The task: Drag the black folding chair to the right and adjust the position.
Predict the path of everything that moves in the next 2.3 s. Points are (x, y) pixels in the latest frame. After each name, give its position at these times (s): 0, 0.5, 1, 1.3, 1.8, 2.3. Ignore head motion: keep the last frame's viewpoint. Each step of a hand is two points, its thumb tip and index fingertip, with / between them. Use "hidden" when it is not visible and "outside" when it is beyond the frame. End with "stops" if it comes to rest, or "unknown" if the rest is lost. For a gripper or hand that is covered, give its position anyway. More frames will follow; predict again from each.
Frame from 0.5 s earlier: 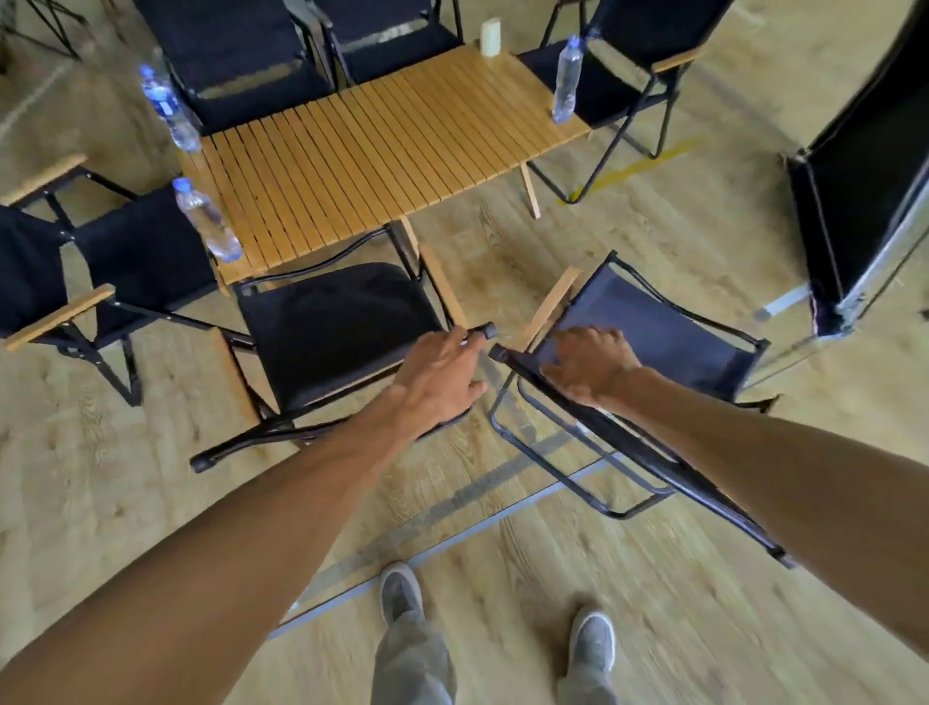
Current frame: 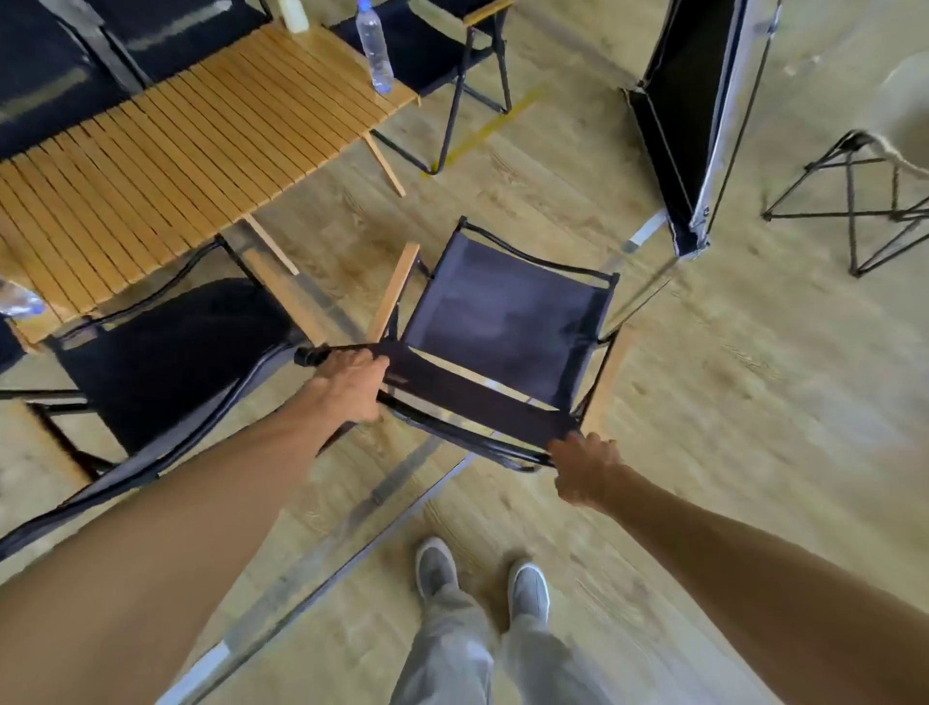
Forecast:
black folding chair with wooden armrests: (493, 342) (500, 324) (470, 231) (448, 196) (417, 170) (422, 164)
left hand: (373, 413)/(378, 372) (378, 376)/(382, 366) (376, 312)/(379, 309) (421, 301)/(413, 301) (389, 255)/(385, 255) (428, 240)/(402, 231)
right hand: (565, 476)/(559, 453) (600, 446)/(593, 437) (587, 259)/(575, 257) (569, 184)/(560, 189) (534, 162)/(524, 159) (526, 171)/(511, 165)

